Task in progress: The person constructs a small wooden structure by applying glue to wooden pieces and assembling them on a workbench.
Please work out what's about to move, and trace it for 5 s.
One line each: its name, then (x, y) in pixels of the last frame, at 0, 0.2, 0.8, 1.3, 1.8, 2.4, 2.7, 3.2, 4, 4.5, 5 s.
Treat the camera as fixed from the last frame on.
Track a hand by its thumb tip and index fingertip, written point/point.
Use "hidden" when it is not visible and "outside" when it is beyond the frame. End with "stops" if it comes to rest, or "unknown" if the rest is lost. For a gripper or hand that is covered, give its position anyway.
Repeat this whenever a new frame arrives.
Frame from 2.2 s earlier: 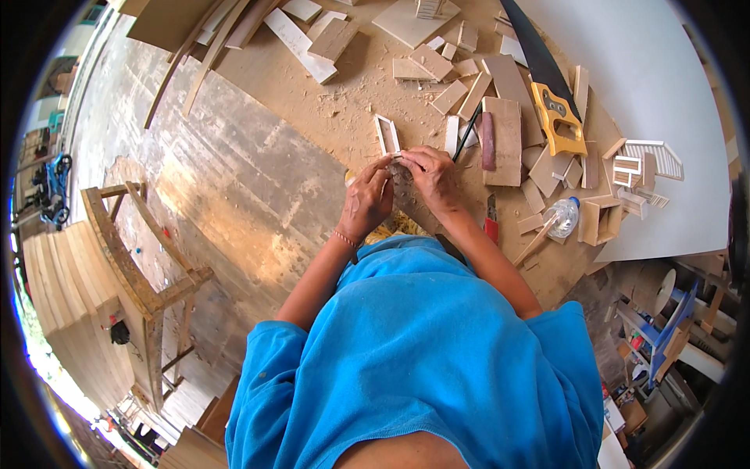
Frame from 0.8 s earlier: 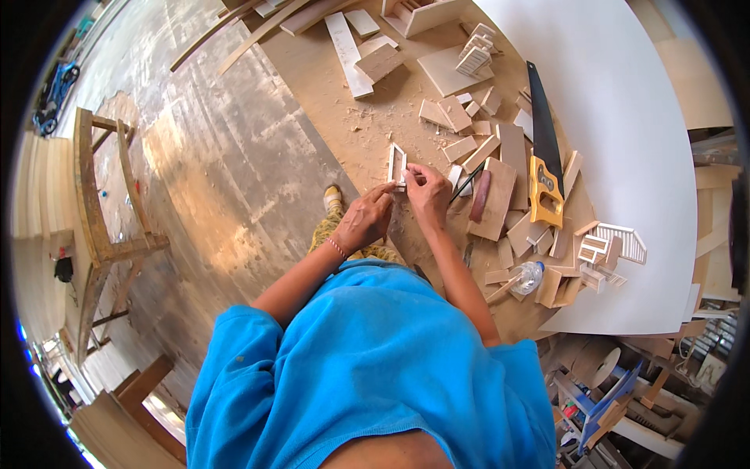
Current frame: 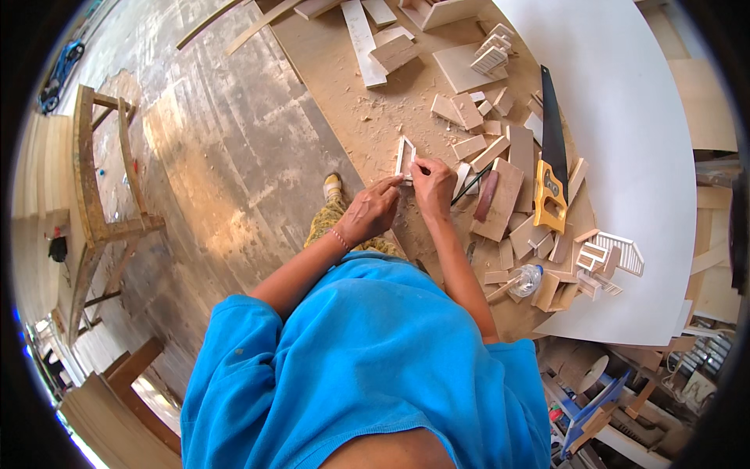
tiny wooden strip: (412, 165) (412, 165) (422, 165) hidden hidden hidden hidden (420, 235) (445, 268) (462, 291) (481, 310)
left hand: (394, 200)/(393, 198) (395, 201)/(394, 199) (393, 190)/(393, 187) (390, 186)/(391, 183) (398, 187)/(396, 185) (405, 200)/(403, 203) (425, 227)/(424, 230) (417, 226)/(423, 235) (379, 226)/(377, 237) (460, 284)/(459, 290) (478, 308)/(480, 307)
right hand: (414, 163)/(417, 159) (412, 163)/(416, 161) (426, 158)/(423, 160) (421, 180)/(419, 172) (420, 180)/(419, 172) (432, 196)/(436, 200) (431, 231)/(428, 221) (427, 242)/(427, 237) (408, 243)/(410, 237) (467, 296)/(469, 295) (484, 308)/(488, 306)

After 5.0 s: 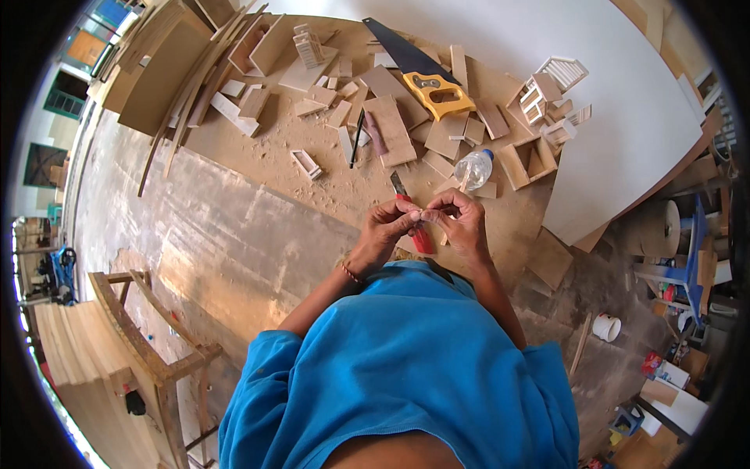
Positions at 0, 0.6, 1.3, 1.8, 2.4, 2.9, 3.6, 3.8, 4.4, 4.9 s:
small slanted wooden frame: (307, 164) (307, 164) (307, 164) (307, 164) (307, 164) (307, 164) (308, 149) (324, 153) (328, 166) (328, 166)
long wooden glue stick: (462, 190) (456, 202) (469, 211) (479, 218) (371, 194) (263, 214) (258, 201) (262, 198) (288, 182) (348, 160)
left hand: (414, 215)/(418, 214) (421, 191)/(422, 198) (489, 182)/(485, 174) (488, 172)/(482, 166) (383, 204)/(386, 204) (277, 215)/(282, 215) (263, 198)/(266, 201) (268, 197)/(272, 200) (280, 179)/(295, 179) (293, 176)/(301, 171)
right hand: (421, 211)/(429, 209) (442, 212)/(462, 203) (474, 202)/(482, 195) (487, 210)/(490, 197) (387, 207)/(392, 204) (320, 184)/(331, 165) (323, 165)/(314, 143) (329, 169)/(340, 151) (295, 197)/(316, 173) (376, 182)/(364, 161)

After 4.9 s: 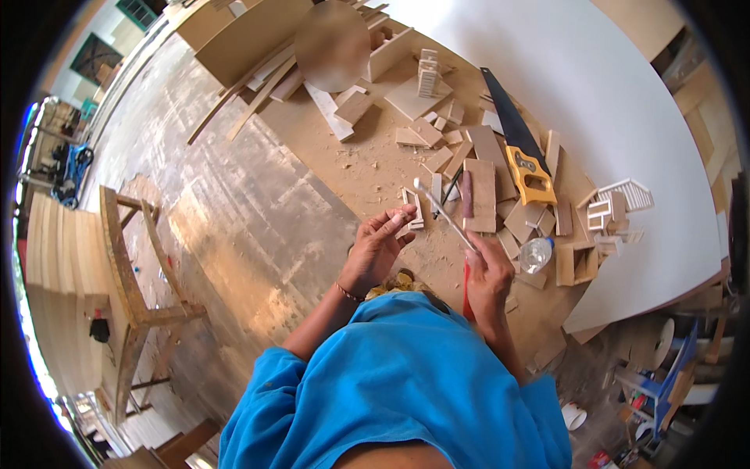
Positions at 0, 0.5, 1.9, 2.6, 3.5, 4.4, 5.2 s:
long wooden glue stick: (450, 220) (460, 234) (450, 234) (461, 235) (527, 282) hidden (519, 278)
tiny wooden strip: hidden (405, 217) (400, 215) (417, 215) hidden hidden (415, 245)
left hand: (397, 217)/(405, 215) (398, 217)/(400, 214) (396, 219)/(400, 221) (412, 219)/(417, 220) (523, 259)/(521, 264) (423, 233)/(418, 236) (413, 251)/(408, 254)
right hand: (468, 252)/(467, 230) (490, 260)/(485, 241) (487, 261)/(485, 244) (495, 265)/(493, 247) (512, 309)/(523, 293) (486, 251)/(492, 245) (424, 245)/(418, 235)

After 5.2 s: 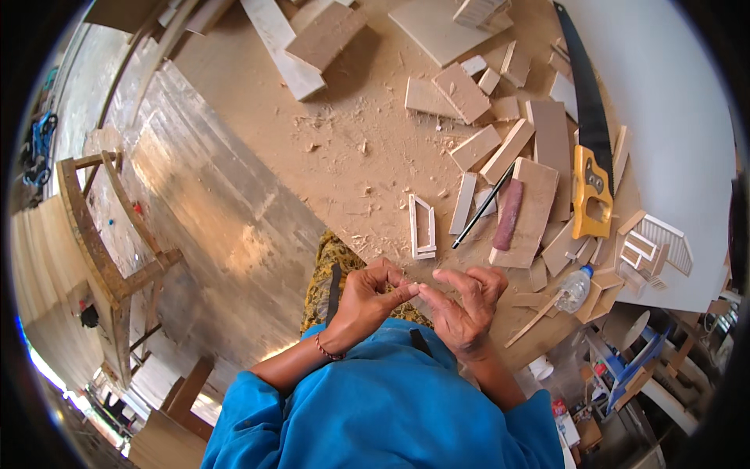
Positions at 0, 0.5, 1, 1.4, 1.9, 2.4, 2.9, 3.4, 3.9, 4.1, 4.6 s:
tiny wooden strip: (418, 287) (417, 275) (431, 215) (423, 211) (422, 211) hidden hidden hidden hidden hidden hidden
left hand: (414, 289)/(407, 291) (414, 274)/(407, 275) (393, 238)/(397, 225) (401, 230)/(407, 217) (398, 234)/(417, 214) (397, 236)/(423, 211) (403, 236)/(418, 214) (402, 213)/(408, 180) (410, 214)/(409, 179) stops
right hand: (432, 292)/(427, 285) (428, 281)/(431, 275) (440, 225)/(443, 218) (433, 216)/(435, 208) (431, 215)/(432, 211) (438, 221)/(436, 211) (437, 232)/(430, 211) (445, 234)/(429, 212) (430, 227)/(428, 212) (428, 220)/(428, 213) (429, 214)/(433, 206)

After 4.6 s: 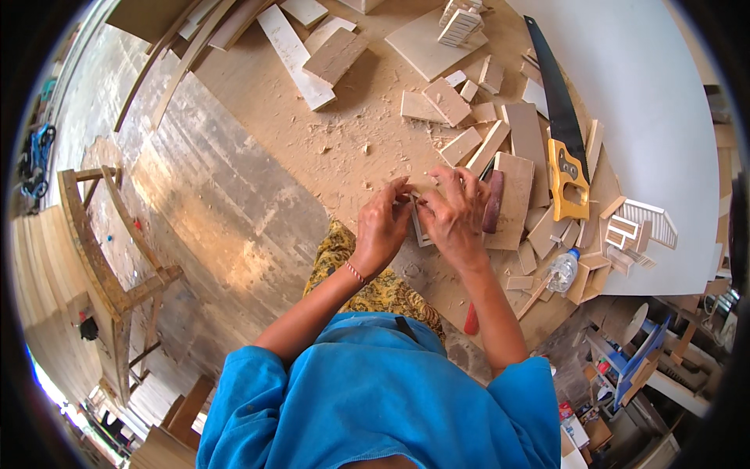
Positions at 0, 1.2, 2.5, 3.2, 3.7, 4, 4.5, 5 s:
left hand: (408, 205)/(405, 179) (411, 202)/(407, 177) (389, 191)/(387, 173) (412, 210)/(405, 199) (414, 210)/(410, 198) (415, 207)/(412, 199) (408, 210)/(399, 188) (412, 211)/(397, 183)
right hand: (425, 207)/(428, 200) (428, 204)/(433, 200) (442, 245)/(455, 238) (429, 195)/(434, 174) (424, 191)/(426, 170) (423, 191)/(417, 173) (425, 191)/(421, 170) (425, 192)/(415, 173)

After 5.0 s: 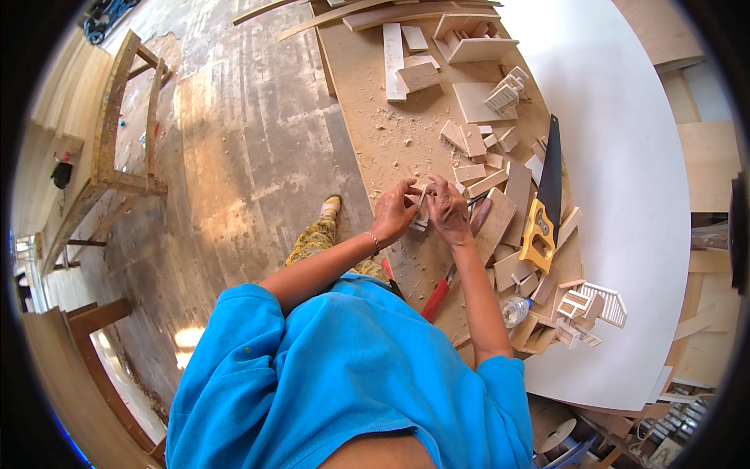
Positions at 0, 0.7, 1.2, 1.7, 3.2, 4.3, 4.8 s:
left hand: (414, 206)/(413, 181) (414, 211)/(414, 189) (418, 213)/(416, 191) (419, 215)/(417, 193) (410, 211)/(420, 204) (406, 207)/(419, 203) (406, 202)/(417, 198)
right hand: (431, 196)/(432, 175) (437, 205)/(448, 189) (435, 207)/(449, 192) (437, 206)/(449, 191) (428, 198)/(439, 184) stops

